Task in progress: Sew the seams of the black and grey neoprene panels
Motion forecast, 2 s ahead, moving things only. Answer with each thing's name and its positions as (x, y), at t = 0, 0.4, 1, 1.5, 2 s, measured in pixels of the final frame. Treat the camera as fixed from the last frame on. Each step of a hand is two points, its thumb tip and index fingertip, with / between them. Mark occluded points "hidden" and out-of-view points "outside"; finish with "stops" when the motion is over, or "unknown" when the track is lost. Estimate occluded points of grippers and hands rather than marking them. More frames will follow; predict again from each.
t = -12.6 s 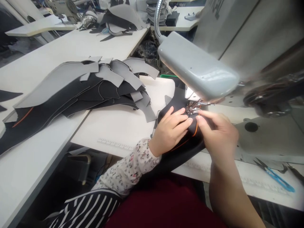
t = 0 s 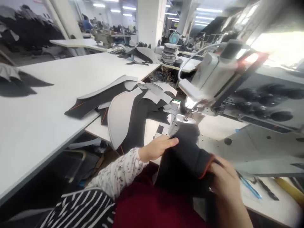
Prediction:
black and grey neoprene panel with orange piping: (185, 163) (176, 144) (181, 139) stops
right hand: (203, 163)/(202, 165) (181, 124)/(181, 126) (192, 130)/(196, 123) (195, 131)/(193, 123) (195, 129)/(193, 123)

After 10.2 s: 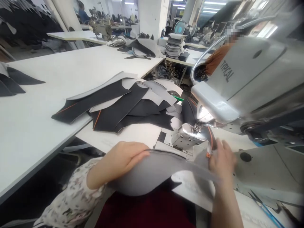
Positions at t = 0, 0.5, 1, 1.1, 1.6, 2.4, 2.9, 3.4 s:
black and grey neoprene panel with orange piping: (205, 136) (224, 157) stops
black and grey neoprene panel with orange piping: (154, 172) (223, 216) (180, 175) (175, 169) (180, 168) (186, 161) stops
left hand: (147, 150)/(146, 153) (187, 172)/(192, 165) (175, 154)/(186, 149) (168, 140)/(177, 147) (185, 156)/(191, 134) (192, 145)/(197, 138) stops

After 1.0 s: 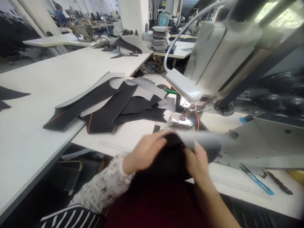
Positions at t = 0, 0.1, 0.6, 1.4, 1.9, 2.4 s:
black and grey neoprene panel with orange piping: (171, 158) (166, 155) (171, 153) (176, 146) stops
left hand: (163, 140)/(173, 135) (157, 130)/(167, 135) (175, 141)/(177, 121) (181, 131)/(184, 124) stops
right hand: (182, 147)/(180, 150) (184, 149)/(182, 149) (178, 128)/(179, 131) (187, 127)/(189, 121) (190, 125)/(188, 122) (189, 124)/(187, 123)

